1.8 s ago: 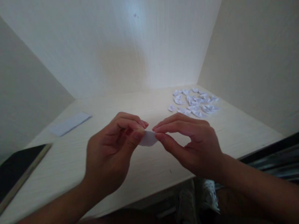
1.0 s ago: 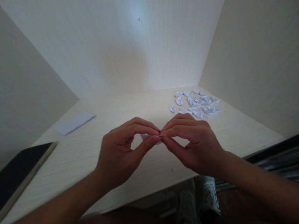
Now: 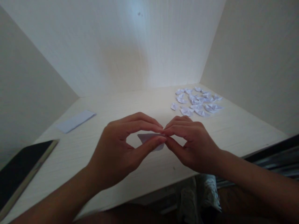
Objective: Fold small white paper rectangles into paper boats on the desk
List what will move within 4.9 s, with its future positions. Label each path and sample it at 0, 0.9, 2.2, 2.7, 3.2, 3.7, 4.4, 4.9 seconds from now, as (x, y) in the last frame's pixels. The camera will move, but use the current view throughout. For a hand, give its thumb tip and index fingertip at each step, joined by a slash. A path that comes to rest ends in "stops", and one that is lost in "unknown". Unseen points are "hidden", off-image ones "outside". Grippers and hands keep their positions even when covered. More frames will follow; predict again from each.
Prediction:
small folded white paper: (151, 139) (141, 125) (165, 133) (163, 128) (162, 132) (158, 129) (159, 123) (157, 123)
left hand: (164, 139)/(165, 136) (143, 116)/(141, 119) (165, 133)/(162, 129) (161, 128)/(158, 127) (160, 130)/(158, 125) (157, 129)/(154, 120) (158, 128)/(154, 116) (159, 128)/(152, 120)
right hand: (162, 139)/(162, 143) (167, 133)/(166, 135) (166, 124)/(170, 132) (173, 126)/(165, 117) (173, 139)/(165, 137) (166, 138)/(164, 138) (164, 125)/(169, 134) (163, 123)/(172, 122)

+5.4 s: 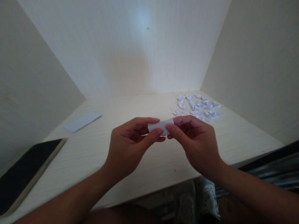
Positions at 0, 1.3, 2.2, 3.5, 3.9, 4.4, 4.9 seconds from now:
small folded white paper: (162, 127) (161, 128) (160, 128) (165, 143) stops
left hand: (163, 133)/(160, 123) (163, 135)/(159, 124) (164, 136)/(159, 125) (166, 137)/(168, 135) (167, 142)/(167, 132) (166, 142)/(163, 127) (167, 142)/(163, 127)
right hand: (167, 128)/(170, 126) (166, 127)/(168, 127) (167, 127)/(168, 128) (166, 137)/(170, 146) (166, 144)/(172, 153) (165, 145)/(172, 154) (169, 143)/(174, 149)

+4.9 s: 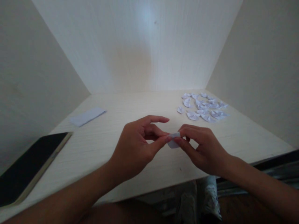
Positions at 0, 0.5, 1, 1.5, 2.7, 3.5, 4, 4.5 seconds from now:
small folded white paper: (174, 141) (172, 142) (171, 141) (172, 139) (180, 129) (175, 135) (171, 129) (159, 134)
left hand: (174, 139)/(171, 124) (172, 137)/(170, 123) (172, 137)/(169, 121) (169, 135)/(172, 120) (173, 133)/(173, 138) (172, 130)/(168, 136) (167, 126)/(166, 124) (162, 127)/(164, 126)
right hand: (175, 141)/(180, 147) (177, 141)/(175, 145) (179, 140)/(176, 146) (177, 135)/(178, 142) (186, 122)/(187, 134) (177, 131)/(180, 134) (174, 126)/(177, 129) (161, 143)/(167, 120)

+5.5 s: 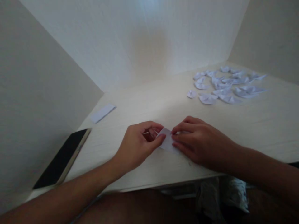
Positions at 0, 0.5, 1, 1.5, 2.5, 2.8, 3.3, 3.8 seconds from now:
small folded white paper: (167, 141) (172, 144) (173, 144) (173, 146) (173, 146) (173, 146) (173, 147) (171, 144)
left hand: (166, 136)/(165, 132) (167, 140)/(173, 141) unknown
right hand: (175, 144)/(170, 145) (178, 147)/(171, 150) (179, 147)/(169, 150) (183, 149)/(177, 152) (182, 151)/(178, 153) (182, 152)/(179, 155) (181, 155)/(185, 158) (180, 153)/(184, 154)

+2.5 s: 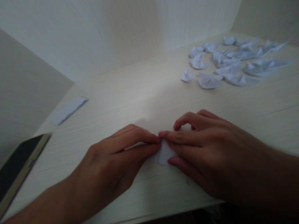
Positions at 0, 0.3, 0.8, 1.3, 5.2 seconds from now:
small folded white paper: (164, 152) (163, 152) (163, 153) (161, 150) (167, 158)
left hand: (148, 150)/(162, 152) (148, 150)/(162, 154) (152, 165)/(165, 157) (155, 207)/(159, 158) unknown
right hand: (176, 158)/(171, 161) (176, 160)/(173, 164) (176, 164)/(180, 167) (173, 161)/(179, 161) (181, 147)/(170, 155)

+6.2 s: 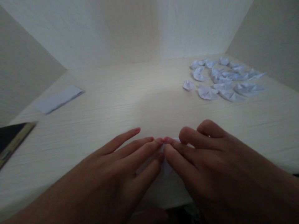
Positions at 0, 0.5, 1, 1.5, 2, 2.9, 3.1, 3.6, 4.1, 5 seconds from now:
small folded white paper: (167, 159) (174, 152) (171, 154) (171, 146) hidden hidden hidden hidden hidden hidden
left hand: (156, 198)/(171, 155) (165, 178)/(174, 157) (169, 142)/(166, 142) (179, 135)/(172, 134) unknown
right hand: (177, 174)/(166, 158) (205, 152)/(193, 142) (187, 164)/(177, 152) (191, 154)/(182, 149) unknown

